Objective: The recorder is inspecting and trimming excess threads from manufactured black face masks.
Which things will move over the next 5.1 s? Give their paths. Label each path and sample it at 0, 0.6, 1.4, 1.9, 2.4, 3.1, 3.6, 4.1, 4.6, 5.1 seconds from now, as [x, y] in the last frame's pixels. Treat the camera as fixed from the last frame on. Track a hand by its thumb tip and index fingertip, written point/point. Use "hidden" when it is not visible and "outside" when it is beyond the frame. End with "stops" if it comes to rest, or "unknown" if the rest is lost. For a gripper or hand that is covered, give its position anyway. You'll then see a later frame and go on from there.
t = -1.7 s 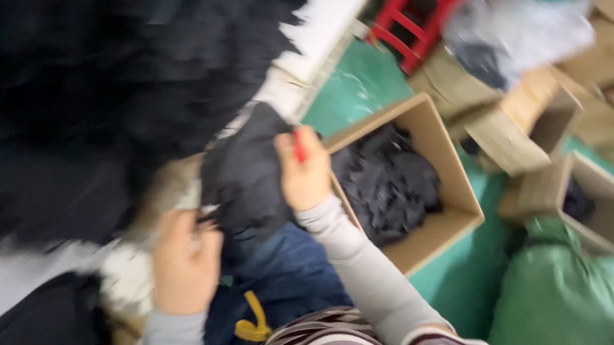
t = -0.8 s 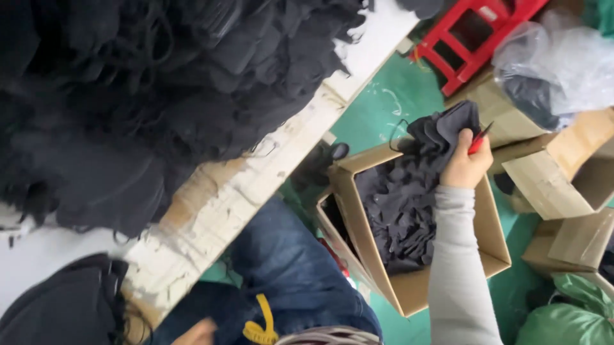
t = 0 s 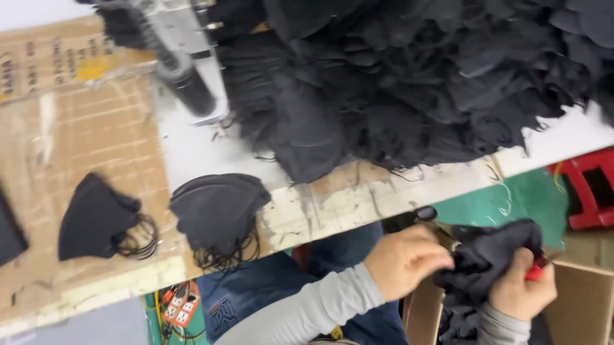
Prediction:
red thread snips: [537, 269] [448, 223] [343, 167] [354, 173] [347, 176] [384, 175] [349, 191] [384, 193] [361, 193] [364, 202]
black face mask: [312, 144] [312, 144] [305, 160] [310, 161] [312, 158] [209, 205] hidden hidden hidden hidden
black face mask: hidden hidden hidden hidden hidden [337, 159] [217, 210] [197, 216] hidden hidden
black face mask: hidden hidden hidden hidden hidden hidden [314, 173] [318, 171] [311, 173] [298, 177]
left hand: [450, 265]/[447, 261] [303, 268]/[306, 254] [291, 178]/[273, 172] [288, 137]/[290, 110] [303, 130]/[305, 125] [211, 217]/[166, 194] [206, 211]/[182, 189] [317, 190]/[298, 144] [304, 183]/[291, 137] [304, 202]/[306, 188]
right hand: [521, 252]/[517, 249] [565, 317]/[570, 316] [325, 166]/[341, 158] [331, 171]/[343, 163] [328, 179]/[344, 164] [354, 175]/[365, 171] [329, 193]/[353, 171] [368, 181]/[377, 175] [343, 193]/[347, 183] [348, 198]/[360, 181]

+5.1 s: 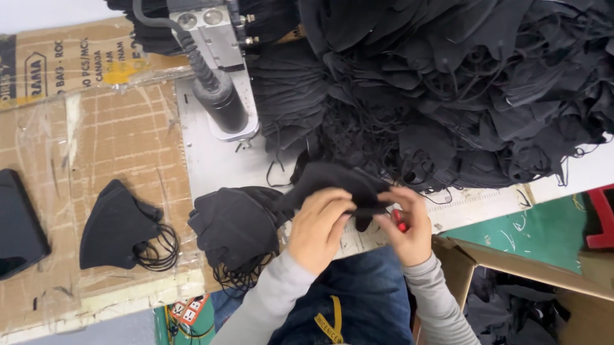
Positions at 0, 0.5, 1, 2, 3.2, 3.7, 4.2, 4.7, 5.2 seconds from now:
red thread snips: [399, 219] [381, 200] [372, 222] [419, 140] [456, 131] [359, 175] [381, 211] [424, 237] [423, 242]
black face mask: [336, 190] [251, 212] [229, 218] hidden hidden hidden hidden hidden hidden
black face mask: hidden [337, 197] [324, 205] [244, 216] [220, 221] hidden hidden hidden hidden
black face mask: hidden hidden [371, 186] [381, 166] [387, 149] [256, 212] [250, 214] [233, 220] [233, 220]
black face mask: hidden hidden hidden hidden hidden [322, 220] [338, 216] [363, 226] [368, 241]
left hand: [345, 219]/[350, 207] [230, 206]/[213, 192] [315, 208]/[313, 162] [236, 203]/[198, 180] [359, 140]/[363, 119] [232, 201]/[231, 182] [233, 216]/[236, 196] [333, 253]/[333, 237] [359, 239]/[358, 215]
right hand: [382, 214]/[397, 197] [349, 209]/[382, 179] [355, 213]/[360, 204] [391, 152]/[398, 139] [411, 142]/[415, 113] [318, 180]/[319, 154] [365, 213]/[372, 194] [399, 234]/[397, 229] [398, 242]/[402, 234]

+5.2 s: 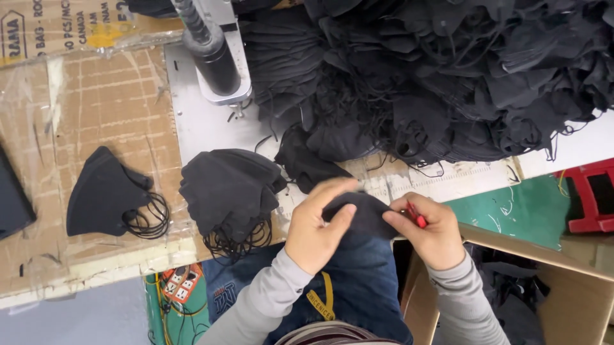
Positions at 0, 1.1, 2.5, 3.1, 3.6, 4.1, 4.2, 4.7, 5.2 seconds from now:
red thread snips: [416, 216] [477, 178] [381, 190] [437, 157] [429, 161] [423, 212] [428, 213] [540, 239] [412, 233]
black face mask: [363, 215] [402, 200] [102, 210] [87, 213] stops
black face mask: hidden hidden [331, 175] [360, 174] [350, 166] [345, 152] [348, 157] [536, 217] hidden
left hand: [354, 210]/[354, 186] [371, 238]/[350, 178] [104, 234]/[114, 212] [344, 194]/[345, 186] [324, 166]/[332, 164] [312, 155]/[320, 150] [315, 160]/[323, 157] [410, 284]/[414, 294] [340, 302]/[342, 280]
right hand: [391, 216]/[395, 209] [439, 181]/[442, 177] [365, 187]/[362, 175] [394, 159]/[400, 141] [408, 160]/[398, 151] [391, 221]/[385, 219] [400, 215]/[391, 214] [512, 240]/[518, 238] [402, 236]/[416, 219]

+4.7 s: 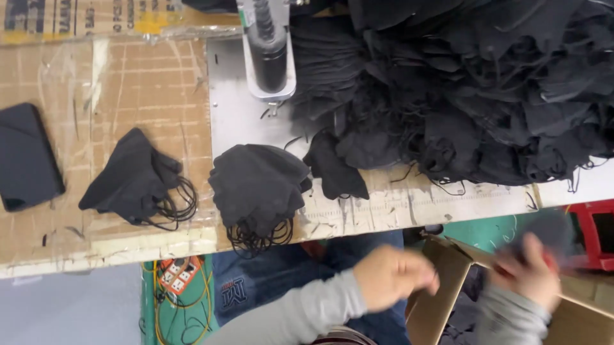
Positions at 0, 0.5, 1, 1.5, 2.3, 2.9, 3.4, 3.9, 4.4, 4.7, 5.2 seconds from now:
red thread snips: [547, 259] [425, 240] [424, 205] [452, 220] [496, 201] [475, 229] [457, 226] [441, 224] [422, 198] [424, 196] [429, 194]
black face mask: [338, 172] [338, 172] [369, 190] [385, 198] [430, 205] [449, 226] hidden hidden hidden hidden hidden
bunch of black face masks: hidden hidden hidden hidden [385, 154] [385, 154] [385, 154] [385, 154] [378, 181] [378, 180] [382, 176]
left hand: [427, 284]/[430, 294] [354, 296]/[356, 276] [325, 230]/[336, 228] [363, 200]/[364, 192] [393, 201]/[373, 144] [424, 228]/[424, 249] [358, 257]/[352, 277] [368, 170]/[335, 136] [368, 203]/[354, 188] [346, 189]/[348, 194] [345, 212]/[329, 185]
right hand: [519, 257]/[524, 256] [415, 241]/[430, 226] [402, 205]/[396, 203] [441, 220]/[423, 196] [456, 201]/[455, 195] [453, 229]/[467, 223] [540, 336]/[543, 333] [425, 221]/[418, 218] [397, 201]/[404, 207] [396, 198]/[409, 198] [410, 193]/[428, 195]

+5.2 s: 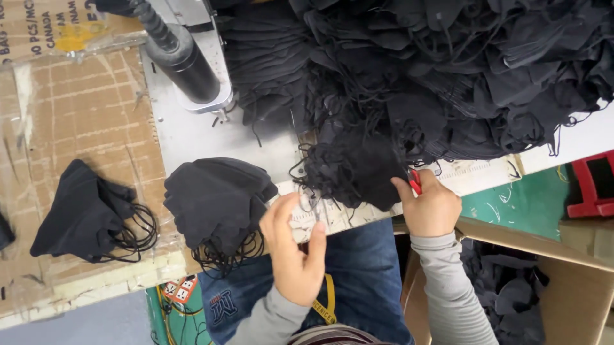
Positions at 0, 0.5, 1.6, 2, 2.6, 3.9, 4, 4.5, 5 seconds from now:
red thread snips: [413, 179] [509, 160] [551, 190] [567, 210] [587, 340] [463, 259] [481, 259] [535, 280] [385, 208]
black face mask: hidden [428, 154] [474, 183] [486, 181] [555, 314] [396, 247] [414, 243] [507, 259] hidden
left hand: [317, 218]/[296, 191] [366, 177]/[360, 170] [500, 195]/[458, 123] [427, 203]/[421, 192] [367, 275]/[358, 282] [388, 270]/[378, 257] [380, 267]/[367, 266] [402, 282]/[392, 299] [341, 280]/[343, 260]
right hand: [394, 180]/[413, 180] [460, 162]/[470, 155] [517, 193]/[516, 182] [521, 196]/[532, 190] [581, 325]/[588, 332] [434, 256]/[438, 245] [454, 256]/[460, 247] [516, 277]/[525, 283] [378, 205]/[396, 190]

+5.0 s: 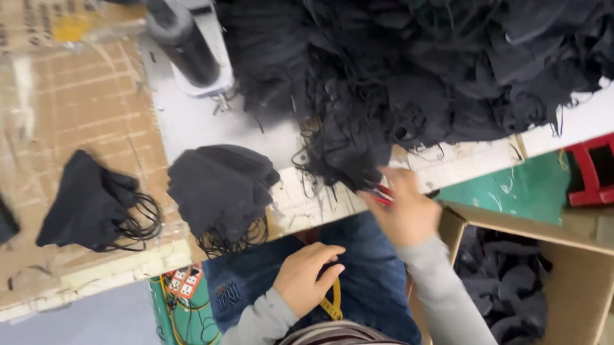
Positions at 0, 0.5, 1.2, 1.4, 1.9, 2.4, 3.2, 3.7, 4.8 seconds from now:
red thread snips: [381, 195] [398, 232] [401, 199] [391, 206] [454, 198] [462, 209] [469, 178] [473, 157] [388, 228]
black face mask with white lining: [357, 163] [361, 184] [353, 179] [356, 175] [368, 174] [380, 178] [381, 192] [410, 184] [370, 183]
left hand: [340, 270]/[340, 249] [336, 197]/[347, 193] [337, 209]/[344, 180] [357, 212]/[356, 190] [286, 177]/[295, 176] [291, 178]/[300, 173] [317, 178]/[325, 176] [294, 203]/[290, 172] [364, 198]/[357, 212]
right hand: [374, 192]/[391, 175] [383, 221]/[383, 213] [379, 204]/[376, 200] [369, 209]/[367, 201] [450, 188]/[443, 184] [458, 200]/[455, 194] [386, 207]/[379, 202] [432, 175]/[431, 167] [379, 239]/[385, 209]

